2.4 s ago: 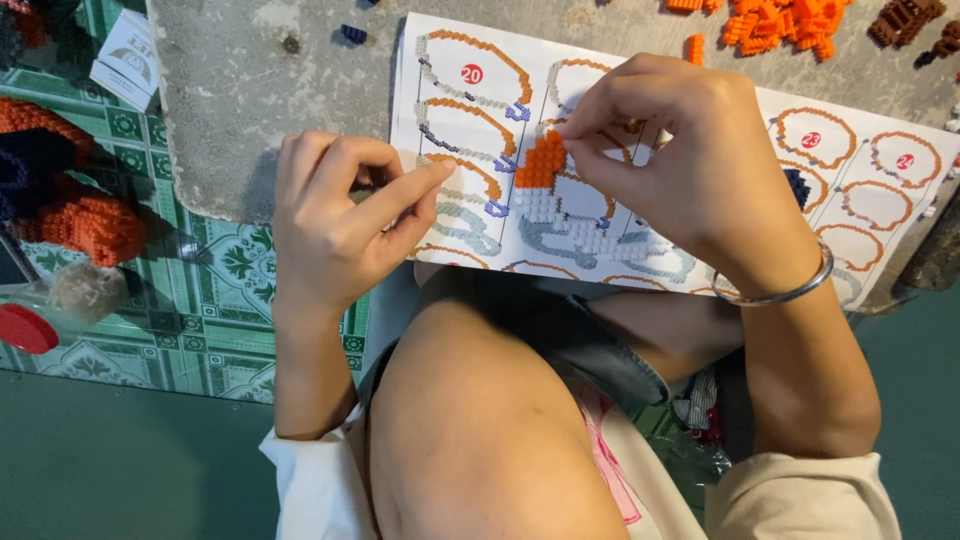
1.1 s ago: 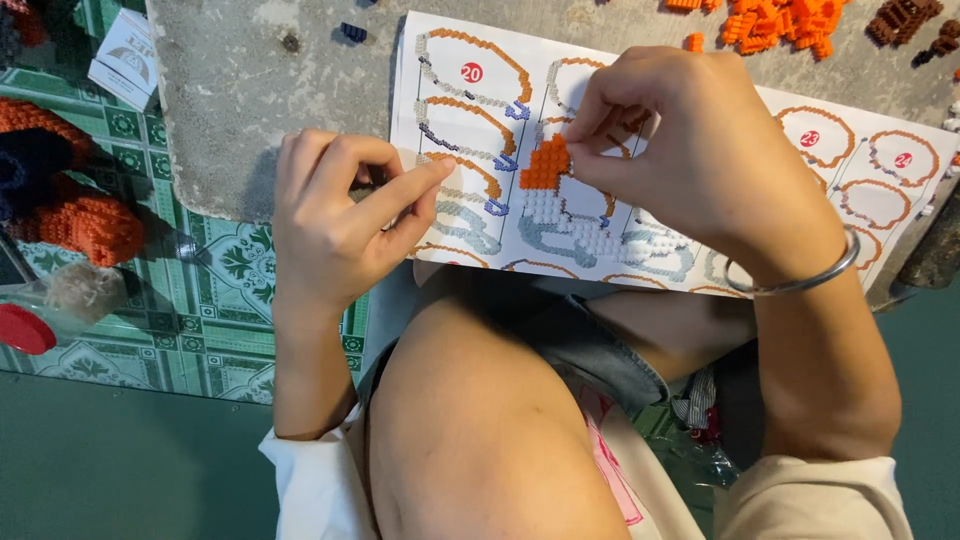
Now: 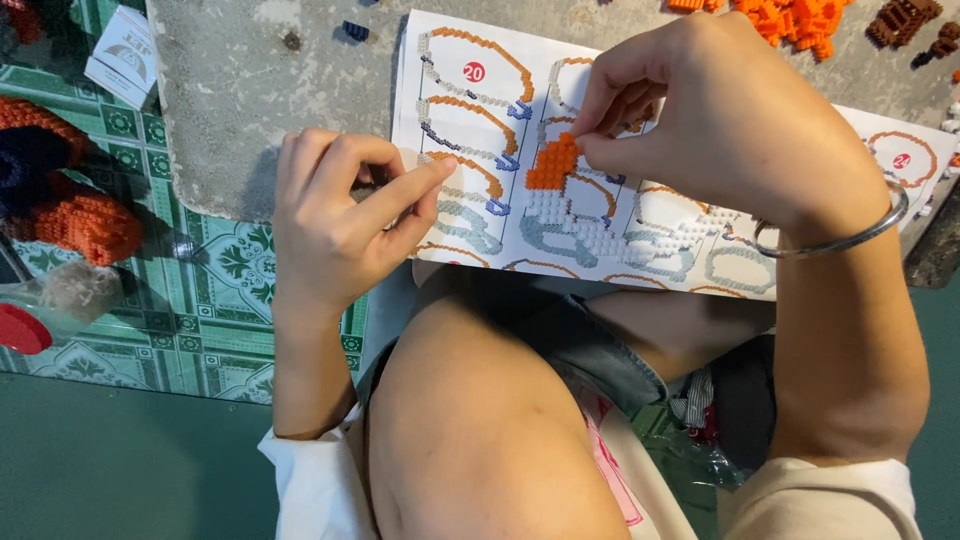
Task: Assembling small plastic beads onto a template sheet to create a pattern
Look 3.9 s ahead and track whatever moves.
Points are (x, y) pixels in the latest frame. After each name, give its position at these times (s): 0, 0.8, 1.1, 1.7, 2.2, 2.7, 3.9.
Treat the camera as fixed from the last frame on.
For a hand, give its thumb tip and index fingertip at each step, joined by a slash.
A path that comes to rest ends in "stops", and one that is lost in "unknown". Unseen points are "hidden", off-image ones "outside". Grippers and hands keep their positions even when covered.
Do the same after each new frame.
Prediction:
orange, white and navy block assembly: (567, 222) (567, 223) (569, 223) (589, 216) (553, 270) (516, 284) (516, 286)
small orange block: (570, 139) (570, 140) hidden hidden hidden (616, 166) (590, 165)
left hand: (430, 166)/(448, 159) (429, 167)/(448, 162) (424, 164)/(448, 160) (568, 193)/(575, 179) (533, 192)/(566, 177) (547, 178)/(566, 168) (548, 178)/(566, 168)
right hand: (599, 151)/(594, 143) (598, 154)/(597, 151) (610, 153)/(596, 159) (603, 145)/(577, 129) (646, 166)/(637, 154) (622, 179)/(622, 171) (603, 175)/(618, 186)

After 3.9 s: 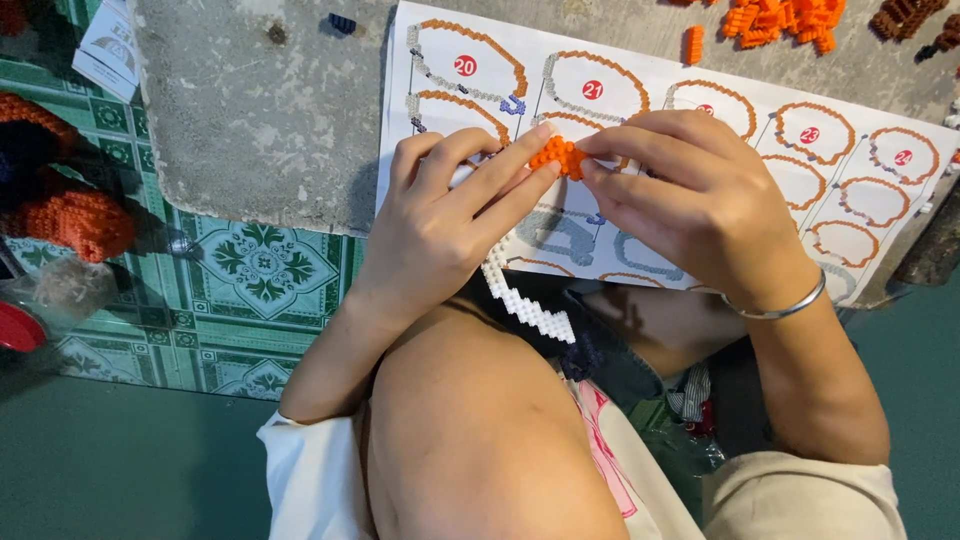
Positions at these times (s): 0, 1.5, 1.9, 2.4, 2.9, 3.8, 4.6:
orange, white and navy block assembly: (501, 285) (574, 258) (576, 249) (569, 240) stops
left hand: (533, 174)/(552, 163) (519, 173)/(549, 146) (528, 174)/(544, 142) (555, 193)/(538, 155) (554, 193)/(536, 155) (550, 195)/(549, 141) (556, 199)/(551, 144)

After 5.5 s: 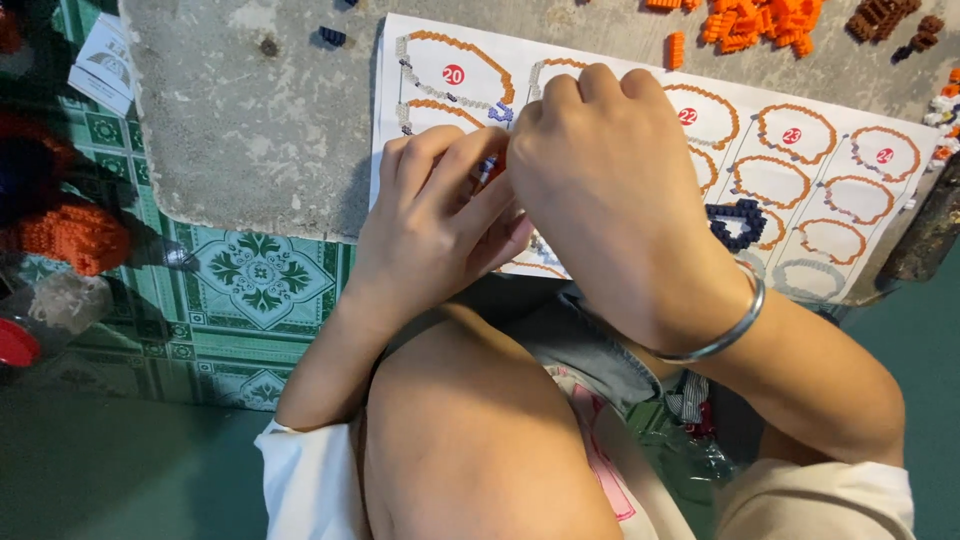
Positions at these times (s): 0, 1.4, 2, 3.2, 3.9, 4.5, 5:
orange, white and navy block assembly: (543, 247) (553, 242) (554, 243) (545, 235) (569, 225) (564, 223) (573, 221)
left hand: (527, 200)/(524, 171) (539, 199)/(526, 148) (534, 199)/(527, 146) (392, 147)/(387, 147) (368, 134)/(386, 133) (382, 165)/(389, 160) (393, 176)/(396, 164)
right hand: (556, 145)/(553, 157) (565, 140)/(565, 138) (562, 141)/(562, 136) (527, 243)/(569, 181) (542, 228)/(574, 170) (542, 218)/(549, 166) (552, 209)/(552, 168)

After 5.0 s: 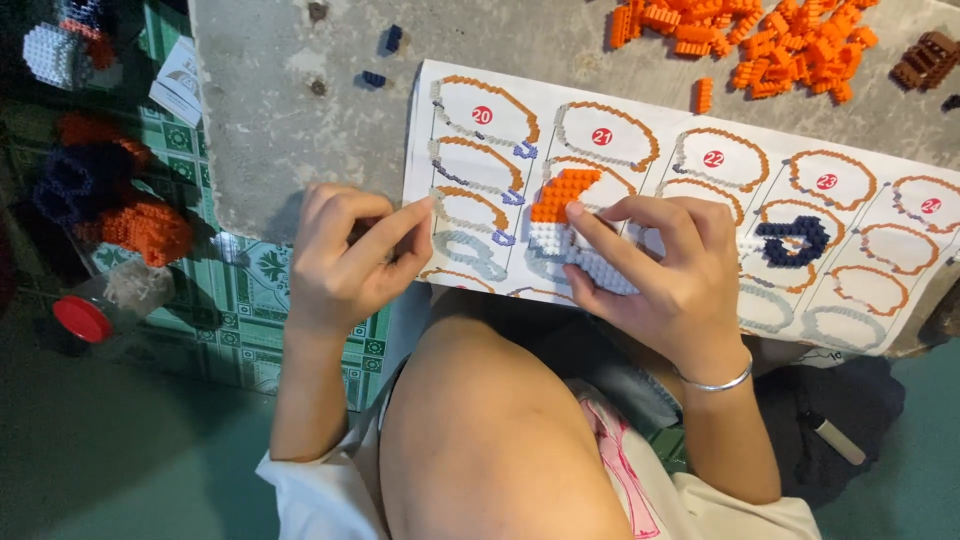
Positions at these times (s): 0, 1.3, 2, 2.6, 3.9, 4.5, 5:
left hand: (424, 213)/(427, 204) (425, 205)/(440, 192) (424, 207)/(440, 193) (429, 214)/(445, 197) stops

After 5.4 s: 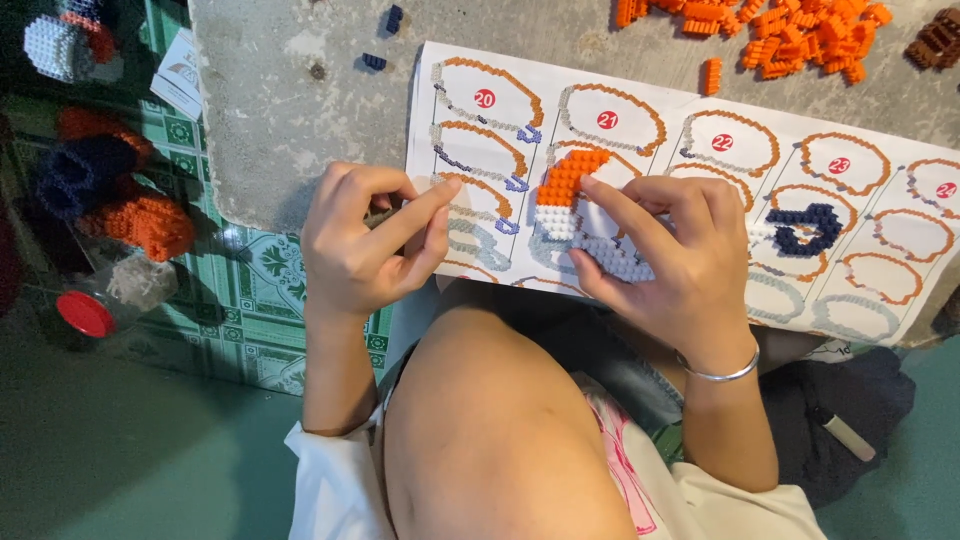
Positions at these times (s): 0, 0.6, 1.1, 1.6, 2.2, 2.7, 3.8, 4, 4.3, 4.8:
orange, white and navy block assembly: (597, 249) (599, 249) (597, 248) (595, 245) (584, 249) (580, 253) (571, 254) stops
small orange block: (701, 27) (701, 27) (701, 27) (701, 27) (701, 27) (701, 27) (701, 27) (701, 27) (699, 28) (604, 155)
left hand: (436, 203)/(454, 182) (441, 203)/(459, 184) (446, 204)/(464, 186) (442, 206)/(460, 187) (445, 205)/(463, 186) (443, 211)/(462, 187) (442, 209)/(464, 187) (441, 207)/(462, 189) (442, 207)/(463, 188) (484, 231)/(485, 200)
right hand: (576, 237)/(590, 183) (575, 237)/(608, 165) (571, 238)/(608, 156) (570, 248)/(606, 147) (566, 247)/(597, 145) (559, 251)/(592, 150) (551, 255)/(588, 148) (660, 163)/(698, 90) (697, 29)/(722, 30) (605, 167)/(617, 170)

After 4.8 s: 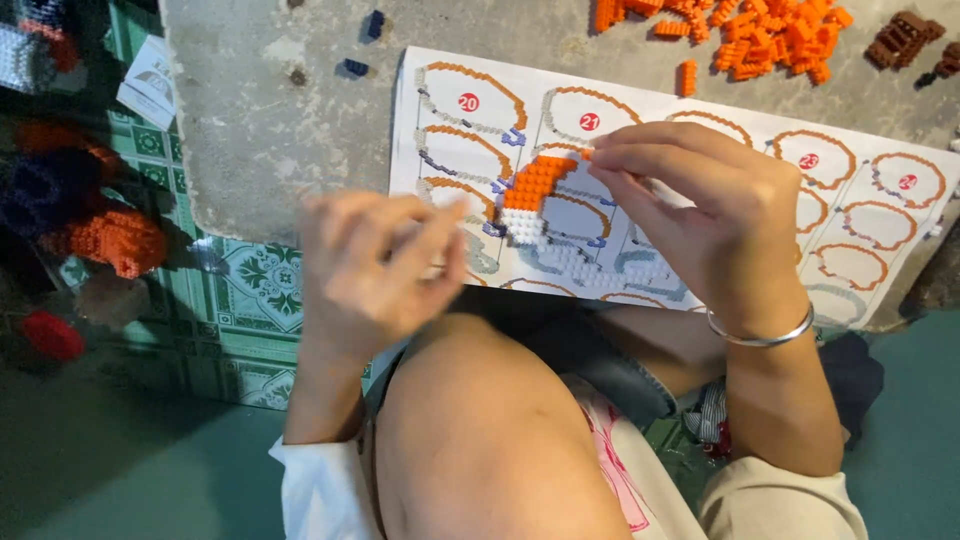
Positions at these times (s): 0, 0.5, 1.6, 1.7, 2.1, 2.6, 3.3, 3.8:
orange, white and navy block assembly: (558, 255) (563, 260) (580, 275) (578, 272) stops
small orange block: (586, 154) (567, 155) hidden hidden (569, 160) stops
left hand: (470, 234)/(470, 202) (546, 210)/(551, 182) (544, 212)/(538, 205) (545, 213)/(543, 198) (552, 210)/(555, 182) (548, 206)/(544, 204) (553, 234)/(552, 185) (551, 229)/(538, 210)
right hand: (587, 167)/(599, 169) (585, 160)/(581, 167) (580, 168)/(571, 164) (580, 167)/(571, 163) (584, 160)/(579, 144) stops

